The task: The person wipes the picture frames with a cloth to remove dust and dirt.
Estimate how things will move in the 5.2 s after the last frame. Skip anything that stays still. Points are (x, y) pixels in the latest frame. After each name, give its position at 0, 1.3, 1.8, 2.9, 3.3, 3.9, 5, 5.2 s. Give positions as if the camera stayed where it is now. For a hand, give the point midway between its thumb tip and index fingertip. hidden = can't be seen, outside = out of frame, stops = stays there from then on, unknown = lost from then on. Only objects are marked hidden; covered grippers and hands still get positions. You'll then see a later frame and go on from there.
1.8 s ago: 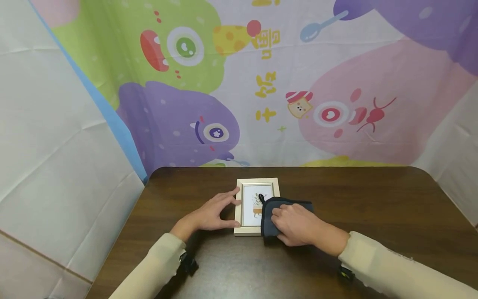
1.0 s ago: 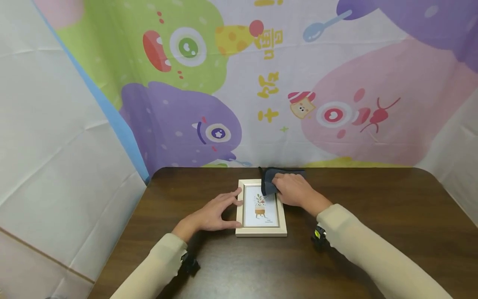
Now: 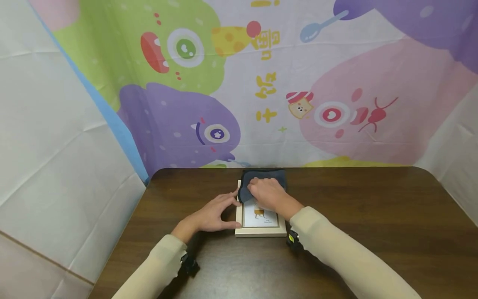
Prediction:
dark blue-gray cloth: (260, 183) (275, 182) (263, 183) (276, 182) (278, 192) (277, 190) (266, 193) (272, 190)
right hand: (250, 190) (268, 187) (252, 191) (272, 188) (272, 203) (269, 198) (253, 204) (262, 200)

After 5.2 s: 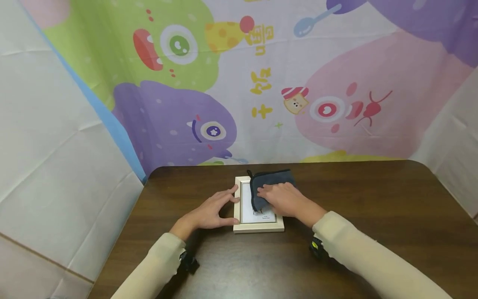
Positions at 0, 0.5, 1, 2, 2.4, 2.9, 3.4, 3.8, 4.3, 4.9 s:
dark blue-gray cloth: (269, 186) (273, 180) (275, 173) (306, 187) (309, 210) (314, 230) (302, 249) (276, 247) (279, 261) (280, 265)
right hand: (259, 196) (265, 186) (275, 170) (304, 184) (306, 203) (298, 234) (282, 253) (269, 240) (261, 267) (262, 284)

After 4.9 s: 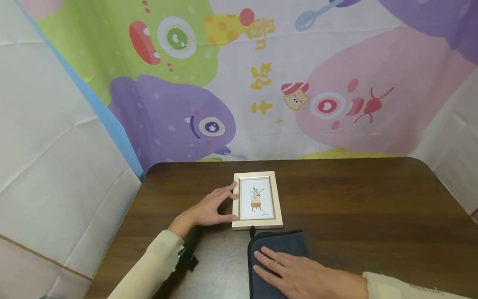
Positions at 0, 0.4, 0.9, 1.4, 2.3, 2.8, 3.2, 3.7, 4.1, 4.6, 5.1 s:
left hand: (236, 206) (236, 206) (235, 206) (236, 201) (236, 204) (236, 210) (236, 212) (236, 213) (236, 213) (238, 211) (263, 234)
right hand: (261, 281) (261, 282) (258, 248) (283, 194) (295, 179) (275, 182) (274, 195) (273, 200) stops

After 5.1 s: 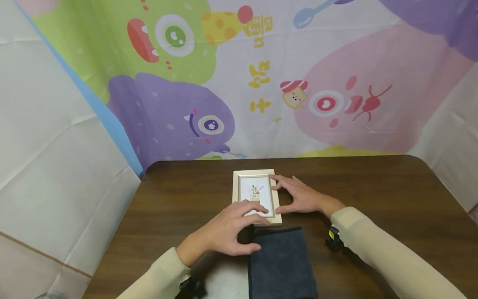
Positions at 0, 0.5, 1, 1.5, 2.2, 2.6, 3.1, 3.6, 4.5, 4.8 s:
dark blue-gray cloth: (282, 264) (282, 264) (284, 264) (283, 259) (283, 254) (284, 246) (267, 225) (240, 195) (228, 163) (226, 163)
left hand: (262, 232) (286, 275) (287, 277) (286, 267) (283, 254) (279, 238) (259, 216) (232, 187) (222, 158) (219, 157)

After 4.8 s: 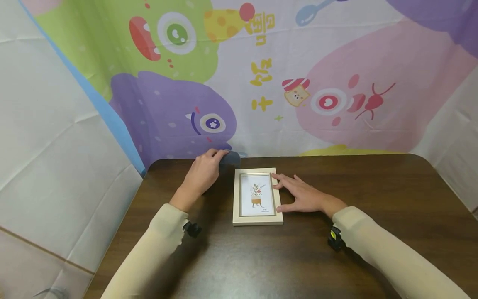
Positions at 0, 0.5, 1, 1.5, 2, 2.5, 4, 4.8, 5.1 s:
dark blue-gray cloth: (228, 162) (229, 170) (232, 173) (230, 179) (227, 209) (227, 213) (228, 190) (226, 210) (227, 200)
left hand: (221, 156) (224, 159) (231, 168) (227, 176) (226, 199) (226, 203) (226, 182) (226, 199) (225, 188)

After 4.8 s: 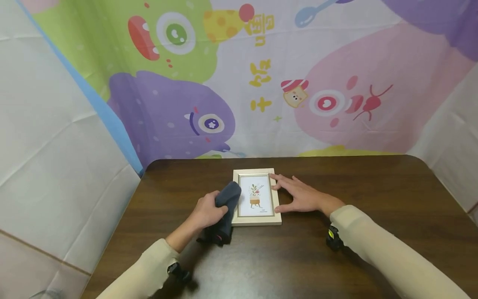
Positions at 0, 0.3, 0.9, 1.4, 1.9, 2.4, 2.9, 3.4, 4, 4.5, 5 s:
dark blue-gray cloth: (225, 210) (225, 200) (224, 184) (228, 167) (241, 173) (242, 184) (241, 206) (241, 197) (241, 175) (242, 182) (242, 208)
left hand: (224, 200) (224, 188) (223, 173) (222, 161) (236, 176) (238, 188) (238, 212) (237, 198) (237, 177) (239, 185) (238, 211)

